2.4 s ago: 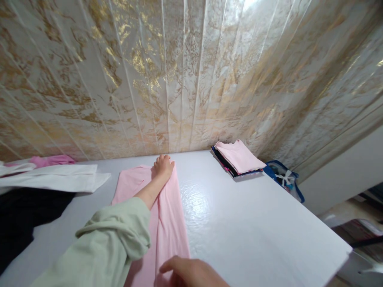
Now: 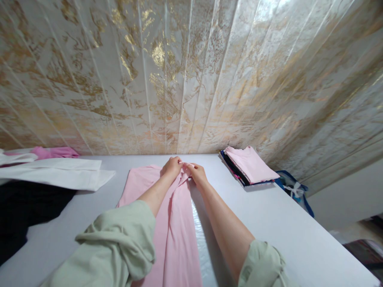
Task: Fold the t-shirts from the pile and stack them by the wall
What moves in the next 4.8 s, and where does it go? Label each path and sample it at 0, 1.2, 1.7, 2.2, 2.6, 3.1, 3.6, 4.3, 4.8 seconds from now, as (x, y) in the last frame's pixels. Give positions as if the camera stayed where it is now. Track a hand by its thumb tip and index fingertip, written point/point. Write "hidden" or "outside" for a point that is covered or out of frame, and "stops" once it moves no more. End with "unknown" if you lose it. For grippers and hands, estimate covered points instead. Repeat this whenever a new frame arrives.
light pink t-shirt: (163, 222) (161, 222) (160, 219) (160, 218) (160, 217) (153, 236) (149, 250) (147, 256) (151, 240)
left hand: (183, 163)/(181, 164) (186, 162)/(184, 162) (180, 169)/(185, 164) (177, 165)/(177, 161) (178, 174)/(174, 160) (178, 216)/(184, 201) outside outside outside
right hand: (186, 164)/(184, 166) (188, 167)/(186, 165) (183, 164)/(184, 166) (186, 166)/(184, 167) (186, 166)/(185, 165) (177, 176)/(174, 171) (174, 179)/(175, 170) (174, 178)/(174, 170) (159, 188)/(167, 176)

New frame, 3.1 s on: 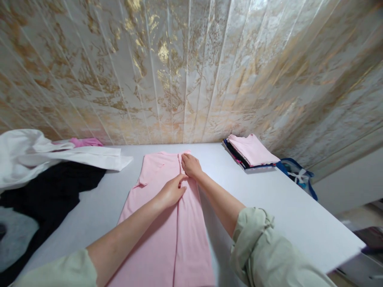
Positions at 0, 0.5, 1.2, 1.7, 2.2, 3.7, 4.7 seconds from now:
light pink t-shirt: (166, 206) (165, 213) (164, 216) (164, 211) (165, 212) (167, 213) (164, 215)
left hand: (186, 190)/(190, 180) (208, 258)/(211, 252) (225, 284)/(225, 276) (195, 262)/(200, 269) (183, 171)/(181, 176) (184, 173)/(183, 183) (176, 194)/(177, 197)
right hand: (183, 161)/(181, 158) (182, 164)/(182, 156) (181, 163)/(181, 157) (169, 170)/(175, 161) (189, 165)/(186, 161) (185, 168)/(182, 169) (178, 175)/(182, 165)

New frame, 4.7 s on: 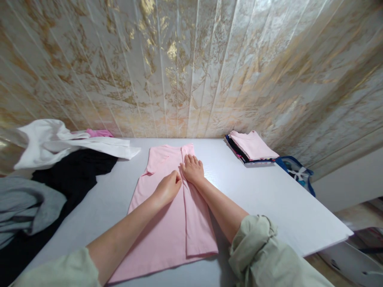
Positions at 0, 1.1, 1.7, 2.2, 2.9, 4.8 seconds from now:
left hand: (180, 180)/(181, 182) (180, 191)/(185, 193) (190, 212)/(192, 210) (219, 286)/(214, 234) (156, 236)/(160, 234) (158, 226)/(159, 206)
right hand: (182, 164)/(186, 155) (182, 164)/(186, 155) (182, 164)/(186, 155) (182, 164)/(186, 156) (180, 161)/(182, 154) (161, 161)/(162, 161)

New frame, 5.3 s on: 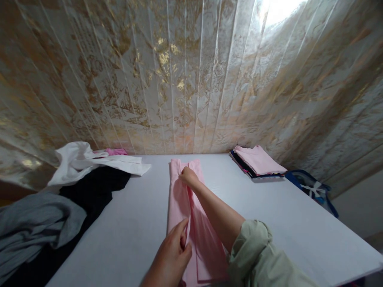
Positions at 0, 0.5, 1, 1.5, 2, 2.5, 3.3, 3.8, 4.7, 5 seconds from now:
left hand: (187, 241)/(188, 219) (191, 246)/(194, 222) (196, 252)/(196, 229) (198, 259)/(198, 236) (180, 194)/(182, 189) (185, 194)/(183, 184) (187, 192)/(185, 181) (187, 193)/(184, 182) (189, 193)/(184, 180) (189, 195)/(185, 177)
right hand: (182, 177)/(182, 175) (182, 180)/(184, 181) (186, 179)/(185, 178) (185, 183)/(187, 184) (187, 182)/(187, 183) (194, 180)/(191, 181) (191, 188)/(188, 186) (170, 175)/(171, 171) (169, 175)/(170, 171) (169, 179)/(171, 173)

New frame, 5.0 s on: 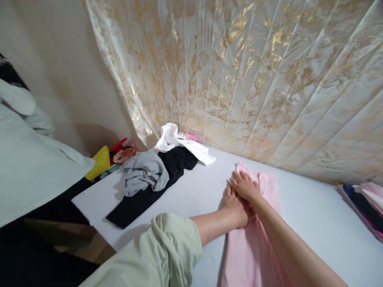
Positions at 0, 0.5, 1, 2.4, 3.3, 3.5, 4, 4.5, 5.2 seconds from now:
left hand: (256, 209)/(256, 186) (256, 220)/(249, 201) (257, 222)/(248, 201) (249, 262)/(244, 236) (249, 253)/(250, 230) (246, 258)/(245, 227) (241, 241)/(243, 220) (233, 230)/(238, 213) (252, 217)/(249, 198)
right hand: (232, 179)/(234, 173) (233, 178)/(238, 171) (238, 182)/(239, 176) (237, 201)/(239, 189) (273, 265)/(266, 236) (264, 275)/(265, 241) (258, 261)/(258, 231) (254, 262)/(259, 232) (252, 263)/(259, 232)

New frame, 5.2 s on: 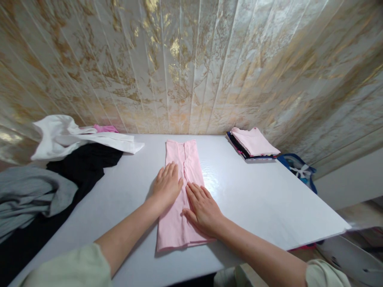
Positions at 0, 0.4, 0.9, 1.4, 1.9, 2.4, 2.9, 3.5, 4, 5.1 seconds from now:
left hand: (178, 179)/(175, 167) (172, 172)/(169, 160) (173, 178)/(171, 166) (170, 197)/(172, 180) (170, 213)/(170, 193) (191, 210)/(190, 190) (190, 209)/(190, 190) (196, 252)/(194, 217) (185, 222)/(190, 209) (185, 166)/(183, 167)

